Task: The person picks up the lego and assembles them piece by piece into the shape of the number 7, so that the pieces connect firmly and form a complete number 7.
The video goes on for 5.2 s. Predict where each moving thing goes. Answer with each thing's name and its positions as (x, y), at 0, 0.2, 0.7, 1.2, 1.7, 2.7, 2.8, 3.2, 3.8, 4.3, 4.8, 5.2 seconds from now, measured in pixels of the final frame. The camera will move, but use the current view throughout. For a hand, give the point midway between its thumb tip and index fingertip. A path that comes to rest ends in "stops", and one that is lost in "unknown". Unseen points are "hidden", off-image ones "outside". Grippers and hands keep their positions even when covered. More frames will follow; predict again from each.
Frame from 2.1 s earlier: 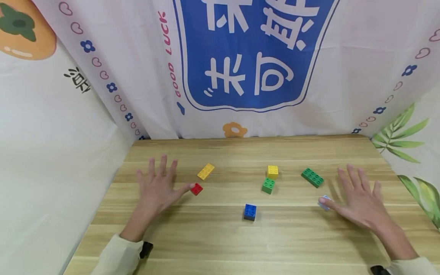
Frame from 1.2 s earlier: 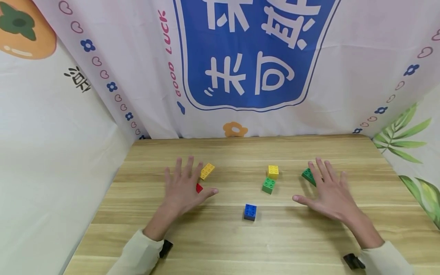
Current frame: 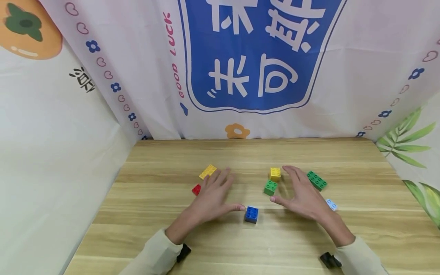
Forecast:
dark blue square brick: (252, 215) (252, 215) (252, 215) (252, 215) (253, 213) (255, 197) stops
light green square brick: (270, 188) (270, 188) (270, 188) (270, 188) (271, 187) (268, 181) (268, 180) (266, 178) (259, 182) stops
left hand: (234, 190) (239, 193) (244, 202) (245, 212) (245, 213) (247, 198) (247, 196) (249, 194) stops
right hand: (271, 181) (270, 182) (266, 185) (265, 187) (265, 187) (263, 181) (263, 179) (261, 177) (254, 181) stops

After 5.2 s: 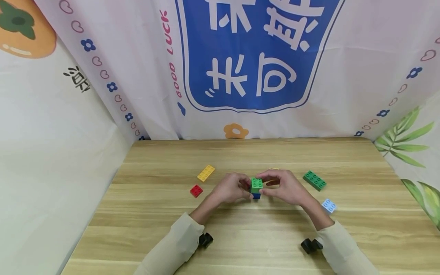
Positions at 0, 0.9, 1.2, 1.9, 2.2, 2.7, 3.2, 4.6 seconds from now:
right hand: (251, 184) (251, 185) (251, 186) (251, 186) (253, 186) (265, 173) (268, 172) (268, 172)

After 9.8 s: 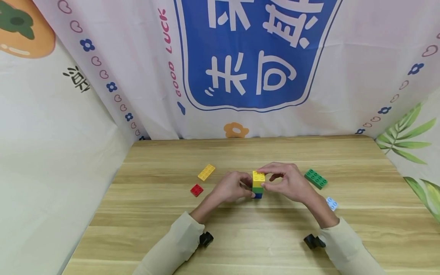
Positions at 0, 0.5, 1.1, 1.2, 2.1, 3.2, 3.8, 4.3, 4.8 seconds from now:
left hand: (248, 191) (248, 191) (248, 191) (248, 191) (248, 192) (207, 168) (196, 171) (201, 173) (199, 174)

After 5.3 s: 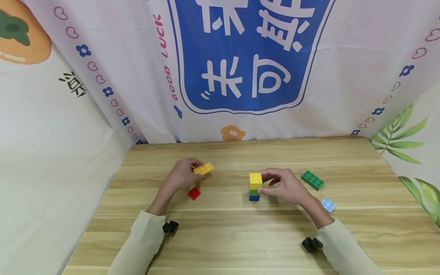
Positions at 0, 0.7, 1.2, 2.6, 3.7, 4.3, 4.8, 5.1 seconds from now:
long yellow flat brick: (203, 169) (208, 166) (217, 167) (248, 174) (250, 176) stops
left hand: (196, 171) (201, 169) (208, 170) (239, 177) (242, 179) stops

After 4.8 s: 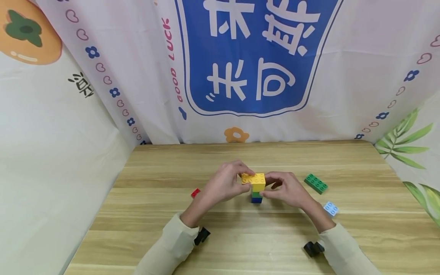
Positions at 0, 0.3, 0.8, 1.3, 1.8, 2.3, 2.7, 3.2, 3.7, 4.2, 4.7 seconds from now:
small red brick: (195, 193) (195, 193) (195, 193) (195, 193) (195, 193) (195, 193) (195, 193) (195, 193) (195, 193) (199, 194) (205, 189)
left hand: (247, 181) (246, 181) (246, 181) (243, 179) (221, 178) (203, 179) (199, 182) (195, 189) (194, 192) (193, 195) (200, 190)

